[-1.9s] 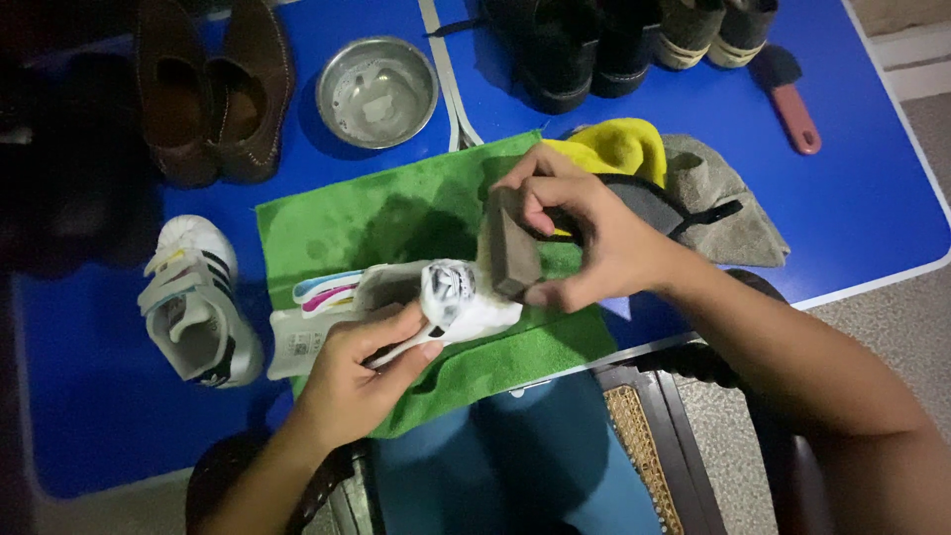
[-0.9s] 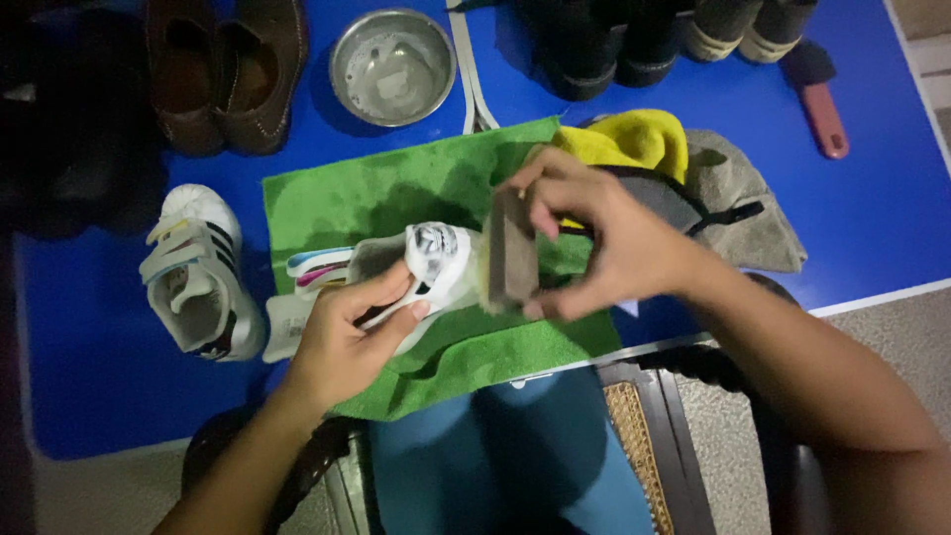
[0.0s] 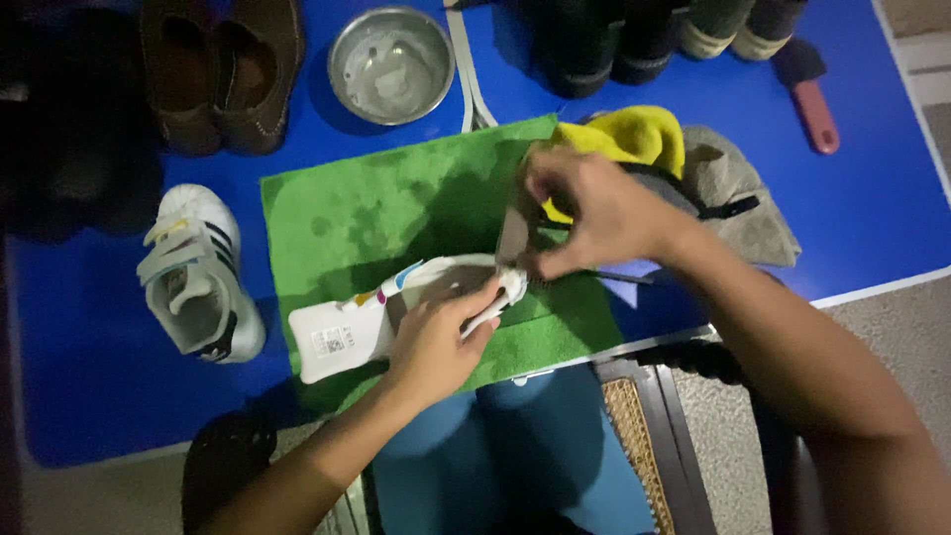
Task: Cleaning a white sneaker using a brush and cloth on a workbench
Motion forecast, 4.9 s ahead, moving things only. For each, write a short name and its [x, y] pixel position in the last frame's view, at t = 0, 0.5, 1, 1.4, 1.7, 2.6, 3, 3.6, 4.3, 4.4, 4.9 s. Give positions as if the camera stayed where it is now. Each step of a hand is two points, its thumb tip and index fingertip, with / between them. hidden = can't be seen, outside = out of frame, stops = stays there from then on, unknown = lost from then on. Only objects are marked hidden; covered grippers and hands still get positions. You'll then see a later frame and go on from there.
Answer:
wooden shoe brush: [516, 223] [510, 241] [514, 262] [522, 241] [511, 251] [516, 225] [513, 241] [507, 264] [507, 260] stops
left hand: [492, 319]/[503, 276] [492, 319]/[493, 306] [509, 314]/[505, 269] [485, 308]/[487, 267] [485, 307]/[491, 269] [480, 306]/[483, 271] [483, 309]/[491, 270] [485, 308]/[493, 269] [483, 313]/[490, 281] [481, 312]/[489, 280] [486, 315]/[494, 272]
right hand: [530, 268]/[544, 203] [533, 300]/[534, 226] [537, 322]/[535, 255] [544, 297]/[545, 228] [536, 317]/[534, 243] [517, 279]/[533, 219] [538, 294]/[538, 233] [528, 322]/[532, 261] [524, 314]/[525, 259] [520, 313]/[526, 257] [504, 302]/[522, 248]

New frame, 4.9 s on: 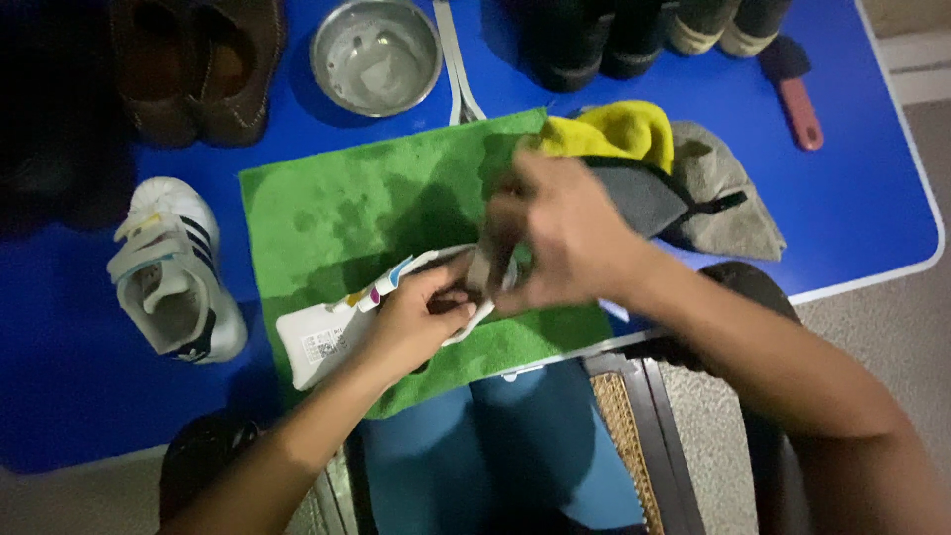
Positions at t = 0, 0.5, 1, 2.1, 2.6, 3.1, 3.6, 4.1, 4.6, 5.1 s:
wooden shoe brush: [490, 253] [495, 229] [502, 215] [494, 233] [500, 236] [499, 229] [516, 219] [507, 239] [502, 222] [503, 214]
left hand: [474, 313]/[482, 269] [476, 317]/[478, 266] [475, 316]/[475, 267] [478, 317]/[477, 291] [471, 314]/[472, 296] [471, 312]/[476, 282] [477, 313]/[470, 257] [473, 316]/[477, 280] [476, 312]/[475, 287] [475, 312]/[476, 258]
right hand: [493, 300]/[511, 244] [493, 277]/[523, 216] [498, 258]/[519, 217] [500, 283]/[515, 231] [509, 290]/[514, 224] [511, 282]/[524, 225] [516, 271]/[538, 215] [518, 291]/[531, 236] [501, 274]/[532, 216] [507, 264]/[529, 212]

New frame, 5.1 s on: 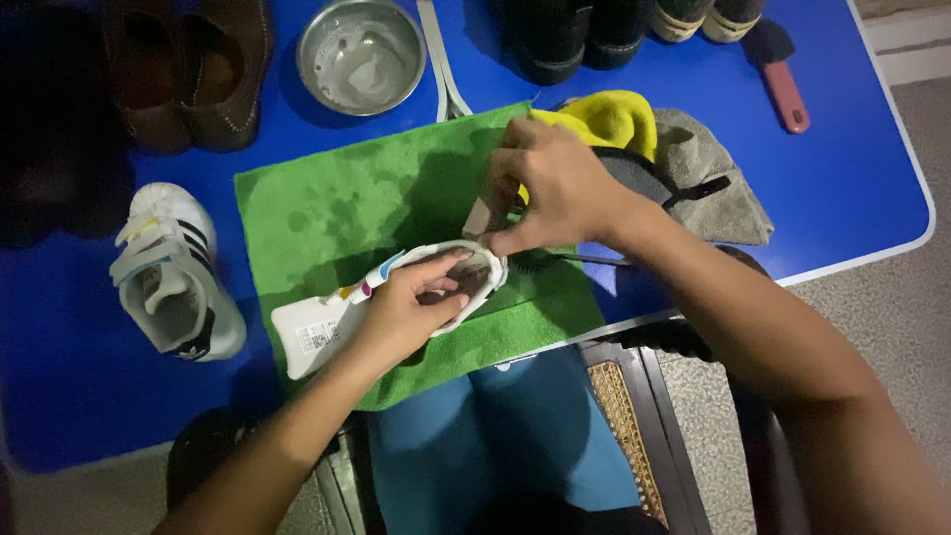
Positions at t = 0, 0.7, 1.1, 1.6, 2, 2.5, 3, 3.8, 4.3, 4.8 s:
wooden shoe brush: [486, 204] [475, 233] [477, 237] [480, 232] [482, 208] [485, 214] [487, 211] [490, 258] [489, 271] [488, 258]
left hand: [466, 301]/[466, 248] [469, 304]/[465, 264] [470, 300]/[468, 256] [470, 298]/[470, 261] [468, 301]/[464, 272] [464, 299]/[462, 276] [470, 302]/[465, 278] [471, 298]/[472, 259] stops
right hand: [491, 253]/[511, 200] [483, 289]/[486, 234] [491, 294]/[488, 222] [493, 291]/[489, 221] [487, 256]/[499, 198] [502, 261]/[508, 205] [497, 259]/[516, 205] [513, 314]/[502, 253] [512, 329]/[502, 265] [508, 316]/[502, 248]

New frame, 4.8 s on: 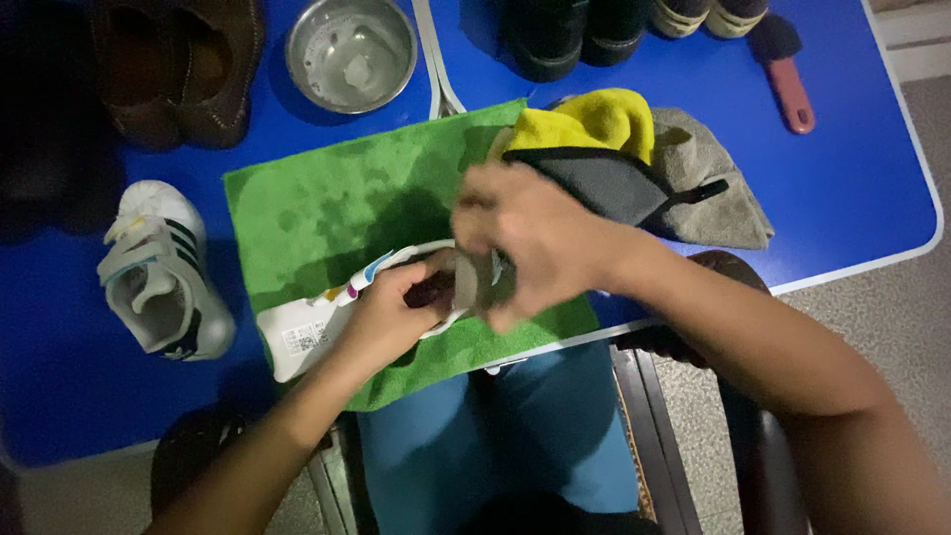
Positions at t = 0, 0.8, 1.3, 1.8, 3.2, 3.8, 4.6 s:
wooden shoe brush: [471, 265] [468, 250] [469, 247] [469, 269] [468, 249] [483, 278] [472, 219]
right hand: [491, 324]/[484, 255] [483, 304]/[485, 236] [491, 307]/[475, 222] [483, 329]/[473, 252] [481, 309]/[476, 227] [509, 324]/[499, 268] [493, 268]/[493, 205]

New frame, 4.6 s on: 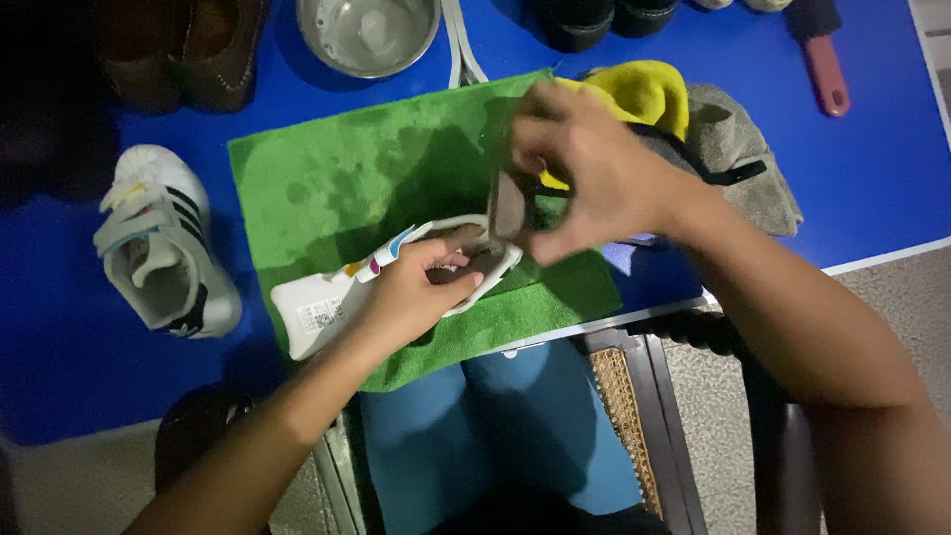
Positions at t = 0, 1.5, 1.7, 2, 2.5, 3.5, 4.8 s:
wooden shoe brush: [510, 193] [474, 249] [488, 258] [485, 242] [489, 238] [492, 252] [494, 261]
left hand: [479, 278]/[475, 257] [467, 281]/[484, 242] [469, 276]/[484, 251] [465, 281]/[484, 234] stops
right hand: [529, 247]/[532, 178] [508, 309]/[467, 217] [521, 316]/[479, 233] [514, 308]/[477, 220] [522, 305]/[487, 219] [533, 314]/[497, 238] [508, 316]/[489, 243]

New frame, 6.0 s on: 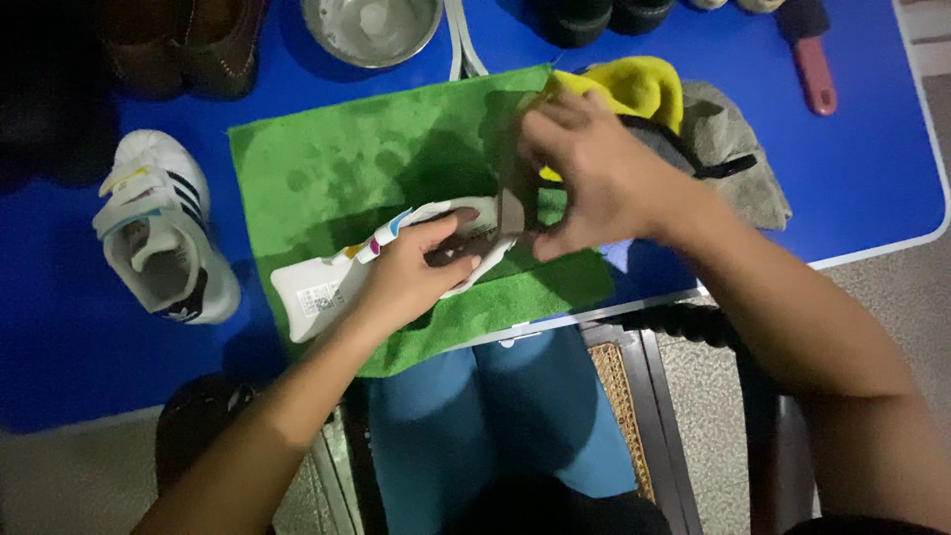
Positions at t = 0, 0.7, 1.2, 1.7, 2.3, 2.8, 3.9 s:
wooden shoe brush: [514, 186] [508, 203] [508, 195] [510, 191] [499, 186] [497, 206] [493, 207]
right hand: [544, 251]/[538, 166] [523, 263]/[520, 186] [523, 253]/[517, 191] [526, 244]/[527, 186] [524, 244]/[519, 166] [516, 260]/[504, 181] [508, 264]/[493, 186]

